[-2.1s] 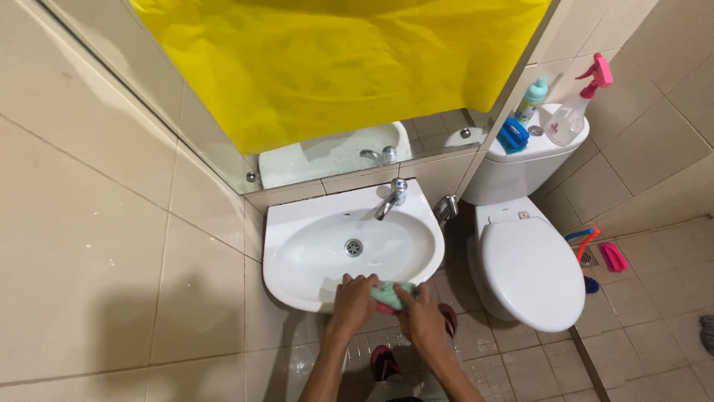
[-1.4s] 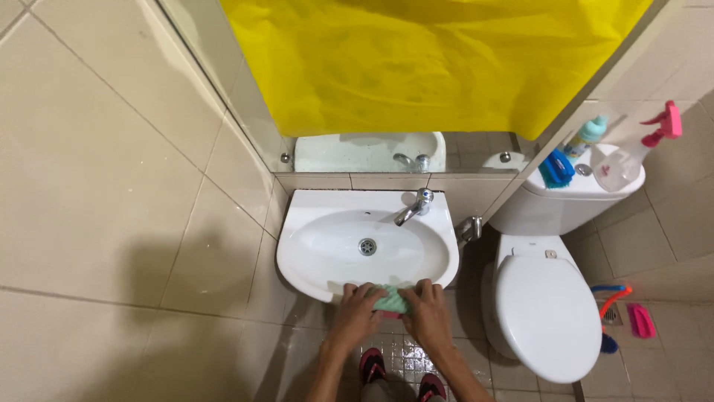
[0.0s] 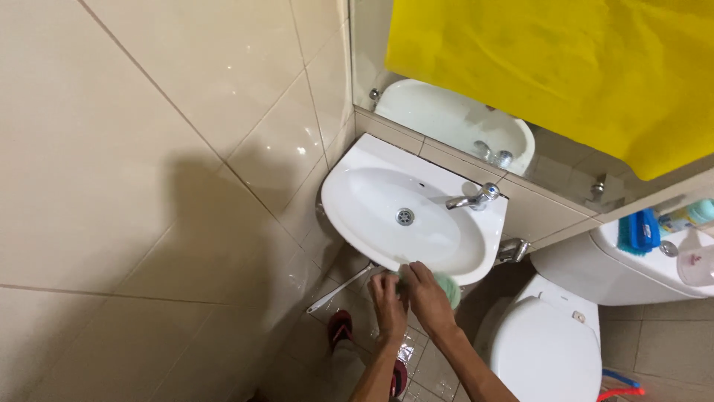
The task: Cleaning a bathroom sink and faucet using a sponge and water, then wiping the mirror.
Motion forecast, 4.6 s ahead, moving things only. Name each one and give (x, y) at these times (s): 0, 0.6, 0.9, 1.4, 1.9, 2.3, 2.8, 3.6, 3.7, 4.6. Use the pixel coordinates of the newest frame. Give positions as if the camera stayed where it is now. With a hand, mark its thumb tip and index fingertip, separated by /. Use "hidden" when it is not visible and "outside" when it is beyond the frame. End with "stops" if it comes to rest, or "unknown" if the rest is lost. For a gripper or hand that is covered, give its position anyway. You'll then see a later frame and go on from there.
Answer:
green and pink sponge: (437, 287) (380, 277) (366, 264) (370, 256) (380, 251) (359, 237) (343, 197) (360, 229) (368, 233) (393, 252)
left hand: (405, 291)/(399, 280) (371, 271)/(370, 266) (356, 255)/(355, 250) (353, 260)/(347, 249) (376, 264)/(366, 255) (354, 246)/(341, 236) (337, 211)/(328, 194) (356, 245)/(358, 228) (365, 248)/(365, 231) (392, 251)/(384, 250)
right hand: (411, 291)/(405, 267) (393, 296)/(389, 262) (369, 301)/(362, 260) (384, 268)/(373, 257) (378, 262)/(388, 232) (360, 243)/(377, 221) (351, 200)/(357, 187) (375, 234)/(376, 232) (383, 239)/(383, 238) (398, 243)/(406, 255)

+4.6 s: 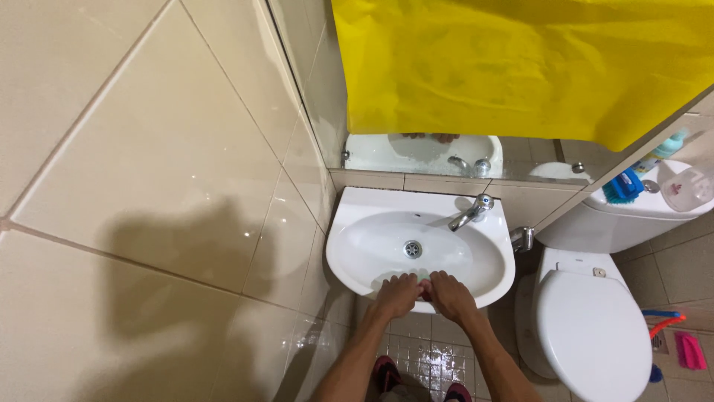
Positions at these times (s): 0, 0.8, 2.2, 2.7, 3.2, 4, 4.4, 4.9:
green and pink sponge: (423, 290) (424, 287) (421, 268) (421, 261) (439, 242) (424, 225) (400, 222) (363, 227)
left hand: (421, 289)/(413, 290) (420, 285)/(413, 291) (417, 277)/(410, 264) (409, 271)/(404, 250) (423, 241)/(426, 224) (410, 225)/(420, 211) (386, 228)/(393, 210) (358, 240)/(352, 219)
right hand: (424, 280)/(436, 288) (423, 276)/(429, 291) (424, 275)/(425, 267) (430, 275)/(424, 252) (439, 262)/(459, 244) (422, 245)/(434, 235) (398, 243)/(413, 223) (369, 239)/(365, 238)

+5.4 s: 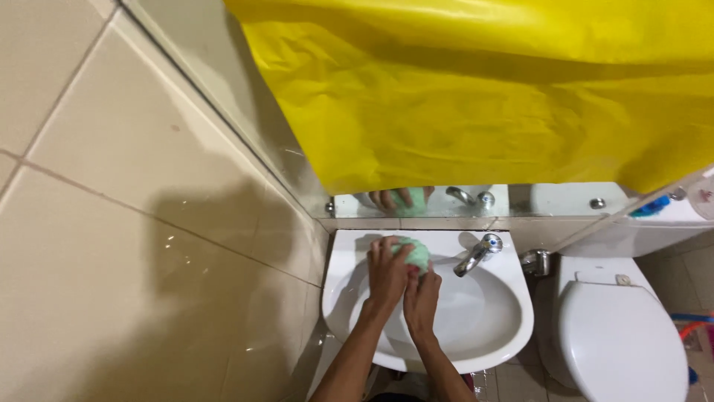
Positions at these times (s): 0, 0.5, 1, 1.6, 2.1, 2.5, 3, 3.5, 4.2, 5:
green and pink sponge: (414, 256) (365, 272) (342, 305) (349, 266) (335, 294) (336, 324) (366, 261) (437, 242) (370, 242) (432, 249)
left hand: (407, 266)/(411, 248) (360, 288)/(356, 268) (352, 324)/(331, 309) (355, 303)/(338, 273) (353, 320)/(326, 302) (354, 349)/(337, 331) (350, 291)/(350, 265) (412, 257)/(425, 236) (352, 256)/(357, 239) (427, 268)/(419, 246)
right hand: (413, 273)/(421, 261) (362, 287)/(378, 265) (352, 316)/(344, 292) (365, 272)/(352, 254) (345, 287)/(328, 280) (340, 321)/(333, 315) (382, 270)/(368, 252) (452, 255)/(446, 244) (397, 259)/(379, 236) (451, 244)/(437, 237)

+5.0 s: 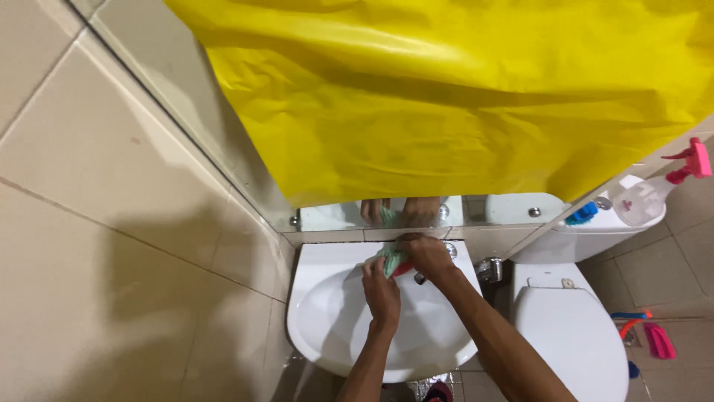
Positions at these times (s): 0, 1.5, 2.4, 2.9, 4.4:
green and pink sponge: (395, 259) (442, 238) (448, 253) (436, 240) (446, 249)
left hand: (391, 278)/(382, 257) (426, 250)/(418, 235) (425, 254)/(422, 237) (423, 257)/(419, 248) (425, 248)/(423, 232)
right hand: (412, 254)/(399, 248) (464, 246)/(468, 237) (441, 280)/(460, 267) (458, 249)/(462, 238) (440, 272)/(455, 274)

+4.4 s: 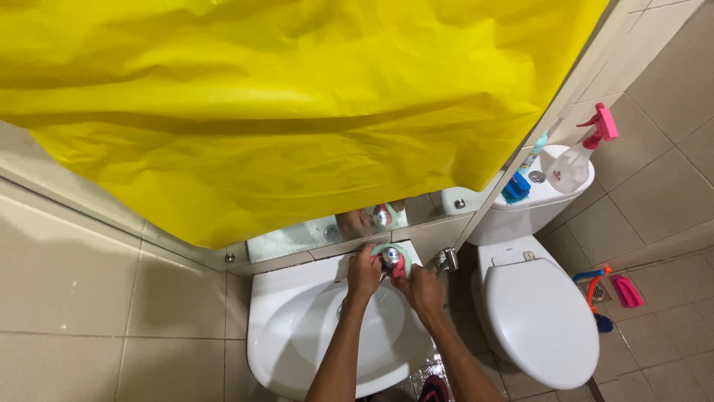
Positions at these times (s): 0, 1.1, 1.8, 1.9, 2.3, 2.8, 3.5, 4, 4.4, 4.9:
green and pink sponge: (399, 256) (394, 267) (391, 281) (388, 281) (381, 289) (383, 293) (385, 283) (357, 299) (345, 312) (339, 294)
left hand: (379, 258)/(374, 242) (375, 283)/(382, 260) (372, 286)/(378, 270) (370, 282)/(376, 266) (362, 285)/(369, 276) (360, 295)/(364, 284) (370, 279)/(376, 270) (347, 295)/(353, 290) (325, 321)/(331, 308) (329, 306)/(335, 299)
right hand: (397, 280)/(411, 279) (413, 282)/(405, 255) (416, 291)/(402, 271) (413, 293)/(401, 269) (400, 312)/(391, 282) (410, 309)/(396, 286) (385, 290)/(404, 276) (360, 302)/(368, 291) (359, 330)/(355, 306) (351, 315)/(352, 293)

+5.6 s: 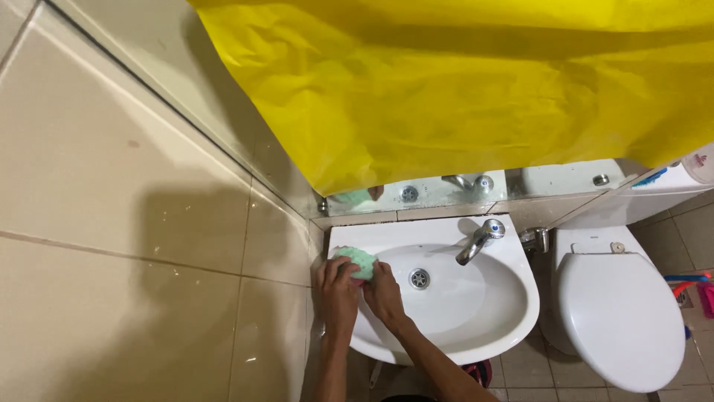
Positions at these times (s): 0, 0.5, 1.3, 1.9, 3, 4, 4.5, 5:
green and pink sponge: (357, 265) (349, 291) (394, 322) (455, 328) (495, 257) (528, 285) (511, 329) (471, 355)
left hand: (352, 280)/(355, 268) (338, 291)/(345, 271) (380, 314)/(377, 308) (445, 341)/(438, 319) (480, 274)/(466, 269) (522, 305)/(509, 290) (517, 350)/(496, 336) (452, 375)/(453, 348)
right hand: (365, 282)/(371, 261) (346, 318)/(349, 299) (406, 336)/(410, 331) (475, 332)/(475, 319) (524, 271)/(515, 257) (546, 305)/(534, 279) (538, 345)/(524, 322) (494, 384)/(476, 346)

